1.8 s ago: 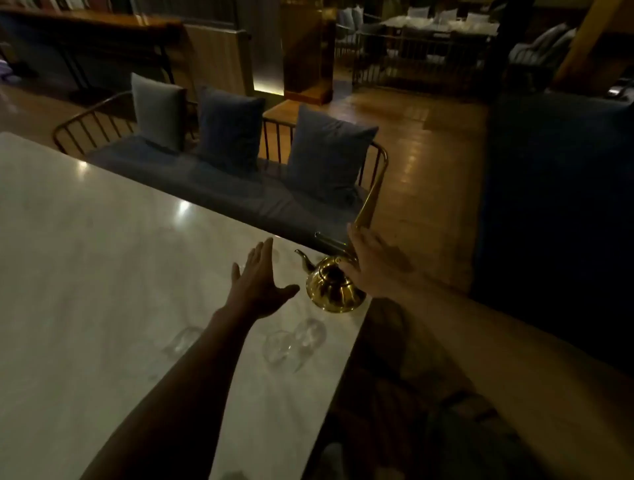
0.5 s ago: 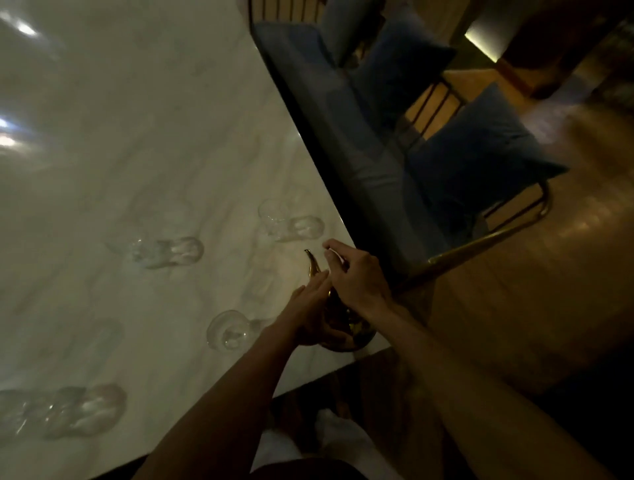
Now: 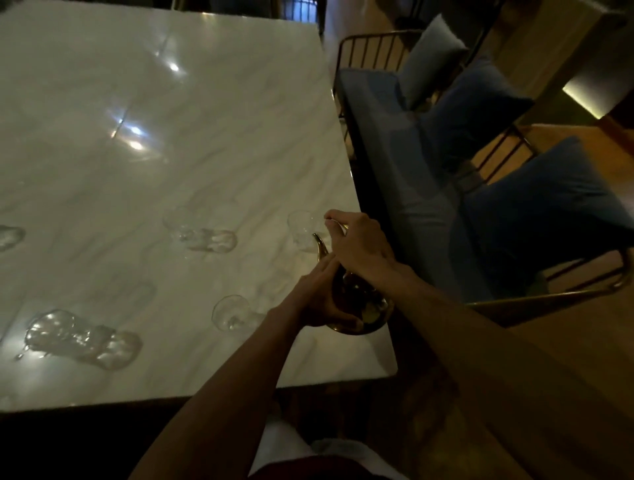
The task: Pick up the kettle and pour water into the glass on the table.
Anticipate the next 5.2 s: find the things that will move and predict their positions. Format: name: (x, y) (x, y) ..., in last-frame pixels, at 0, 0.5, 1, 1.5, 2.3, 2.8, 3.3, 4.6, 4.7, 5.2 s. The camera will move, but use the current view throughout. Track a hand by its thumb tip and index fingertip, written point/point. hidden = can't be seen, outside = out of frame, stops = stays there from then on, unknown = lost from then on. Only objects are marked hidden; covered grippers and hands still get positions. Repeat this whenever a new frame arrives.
gold metal kettle: (357, 299) (355, 270) (348, 252) (345, 250) (346, 250) (343, 253) (342, 254) (333, 265) (333, 266) (345, 298)
left hand: (363, 320)/(354, 254) (358, 291)/(349, 239) (351, 272)/(342, 226) (349, 268)/(341, 227) (348, 271)/(340, 226) (346, 273)/(341, 227) (345, 275)/(340, 228) (340, 291)/(331, 230) (340, 293)/(327, 232) (346, 319)/(309, 264)
right hand: (328, 219)/(324, 211) (318, 199)/(316, 193) (308, 187)/(307, 182) (306, 186)/(306, 182) (304, 186)/(305, 186) (301, 188)/(303, 185) (302, 186)/(303, 190) (313, 192)/(315, 182) (311, 196)/(310, 181) (292, 247)/(279, 224)

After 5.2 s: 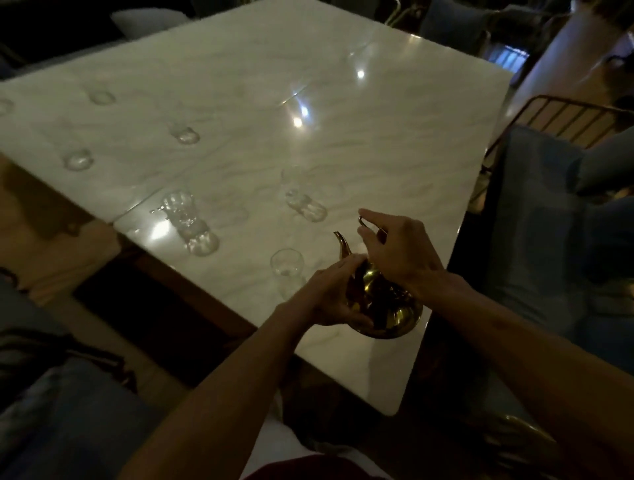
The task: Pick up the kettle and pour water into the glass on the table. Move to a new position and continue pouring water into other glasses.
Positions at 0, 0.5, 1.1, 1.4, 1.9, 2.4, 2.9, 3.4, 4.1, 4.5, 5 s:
gold metal kettle: (381, 298) (365, 307) (360, 300) (359, 299) (356, 296) (350, 294) (350, 299) (355, 302) (367, 302) (355, 285) (335, 207)
left hand: (372, 320)/(368, 255) (357, 330)/(341, 269) (352, 324)/(332, 266) (350, 323)/(330, 266) (348, 321)/(326, 263) (342, 320)/(323, 263) (340, 324)/(321, 266) (346, 325)/(327, 268) (357, 325)/(338, 265) (346, 305)/(336, 249) (324, 227)/(332, 179)
right hand: (361, 224)/(362, 201) (318, 238)/(313, 231) (301, 239)/(298, 235) (299, 239)/(297, 239) (296, 239)/(293, 237) (288, 235)/(286, 230) (290, 238)/(289, 235) (300, 239)/(298, 239) (310, 239)/(309, 238) (312, 210)/(306, 197) (312, 126)/(314, 115)

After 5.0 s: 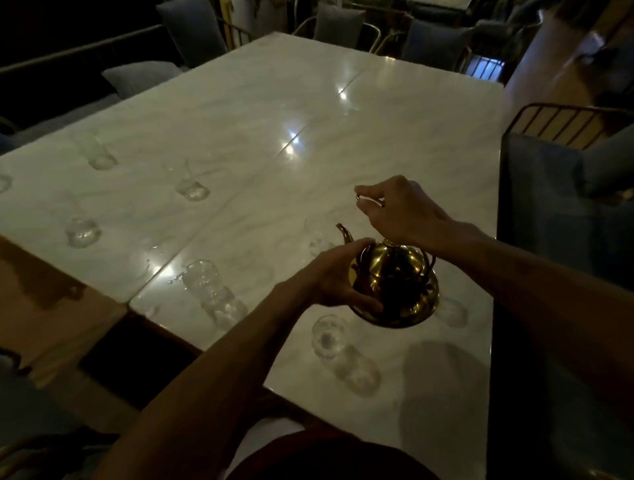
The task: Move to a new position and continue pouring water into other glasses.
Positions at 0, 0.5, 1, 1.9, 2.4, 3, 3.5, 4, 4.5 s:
gold metal kettle: (393, 281) (357, 245) (348, 238) (350, 242) (347, 242) (345, 241) (347, 243) (345, 245) (317, 241)
left hand: (384, 306)/(377, 243) (343, 266)/(350, 222) (333, 257)/(343, 220) (335, 257)/(343, 222) (332, 257)/(340, 220) (329, 256)/(336, 221) (331, 260)/(339, 223) (335, 263)/(342, 224) (315, 256)/(305, 217)
right hand: (360, 197)/(356, 182) (324, 177)/(324, 177) (317, 178)/(319, 182) (318, 186)/(321, 189) (315, 186)/(320, 192) (312, 187)/(315, 191) (316, 187)/(319, 191) (320, 183)/(321, 185) (286, 178)/(284, 164)

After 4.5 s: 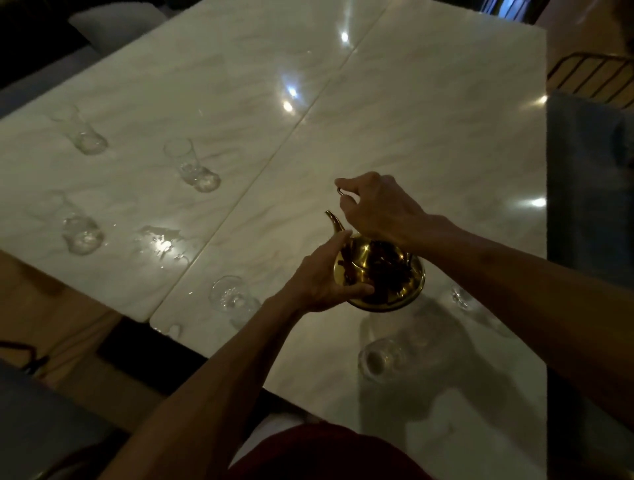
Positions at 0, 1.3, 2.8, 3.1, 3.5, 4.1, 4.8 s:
gold metal kettle: (378, 269) (302, 310) (307, 306) (310, 306) (311, 310) (313, 310) (314, 316)
left hand: (376, 287)/(355, 231) (303, 341)/(265, 284) (306, 340)/(267, 281) (307, 339)/(267, 279) (308, 343)/(267, 281) (308, 345)/(267, 282) (312, 352)/(271, 286)
right hand: (343, 193)/(336, 171) (222, 277)/(220, 269) (233, 280)/(217, 269) (231, 279)/(214, 265) (230, 281)/(212, 267) (231, 283)/(210, 266) (244, 283)/(223, 262)

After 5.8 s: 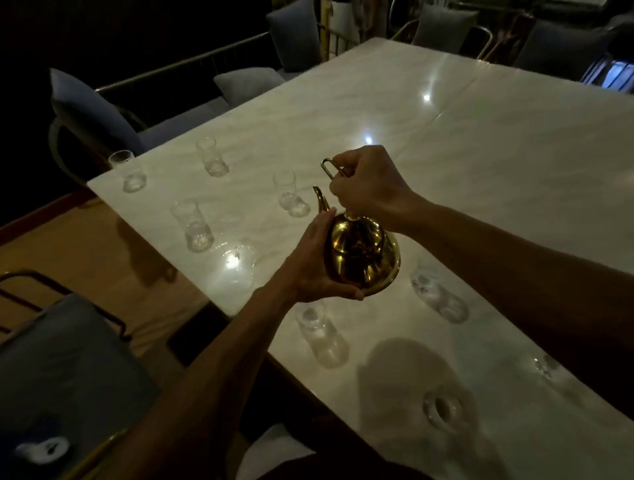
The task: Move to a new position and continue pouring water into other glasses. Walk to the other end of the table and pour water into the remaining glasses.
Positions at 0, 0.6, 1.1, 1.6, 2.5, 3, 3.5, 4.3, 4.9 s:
gold metal kettle: (361, 252) (296, 194) (297, 172) (305, 181) (311, 180) stops
left hand: (364, 292)/(336, 209) (296, 223)/(293, 170) (292, 197)/(293, 156) (297, 205)/(294, 169) (302, 199)/(299, 172) stops
right hand: (338, 187)/(333, 173) (276, 133)/(279, 131) (273, 121)/(271, 118) (277, 139)/(280, 143) (279, 144)/(277, 140) stops

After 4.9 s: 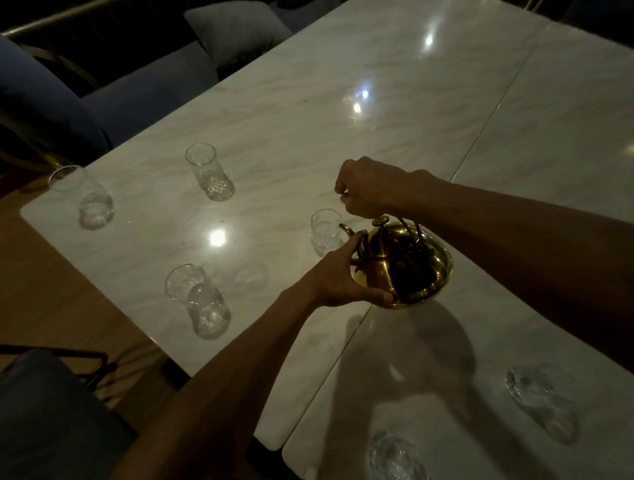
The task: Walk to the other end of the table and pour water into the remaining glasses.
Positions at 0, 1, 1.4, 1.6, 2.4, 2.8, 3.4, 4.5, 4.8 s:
gold metal kettle: (401, 262) (358, 290) (298, 321) (272, 328) (251, 311) (248, 305) stops
left hand: (386, 294)/(369, 232) (349, 327)/(326, 247) (302, 362)/(269, 281) (276, 369)/(241, 295) (253, 349)/(216, 290) (252, 341)/(218, 286) (244, 339)/(213, 284) (245, 342)/(215, 286) (246, 345)/(215, 286)
right hand: (344, 198)/(339, 186) (307, 216)/(307, 213) (225, 262)/(226, 251) (192, 285)/(197, 267) (160, 276)/(148, 257) (150, 270)/(144, 254) (145, 270)/(139, 254) (144, 268)/(137, 252) (143, 268)/(135, 251)

